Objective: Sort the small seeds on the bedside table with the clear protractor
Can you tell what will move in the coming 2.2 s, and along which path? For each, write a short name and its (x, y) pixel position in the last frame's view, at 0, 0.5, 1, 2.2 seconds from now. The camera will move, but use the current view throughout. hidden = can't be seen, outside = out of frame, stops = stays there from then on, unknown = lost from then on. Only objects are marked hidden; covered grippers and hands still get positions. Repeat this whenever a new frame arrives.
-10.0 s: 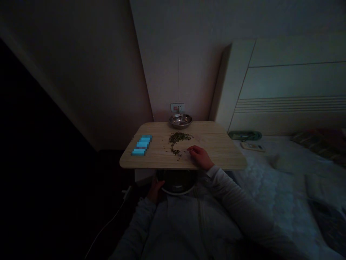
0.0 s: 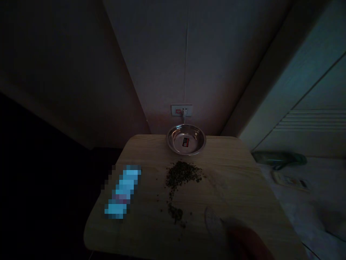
clear plastic protractor: (216, 222) (216, 223) (215, 223) (217, 248)

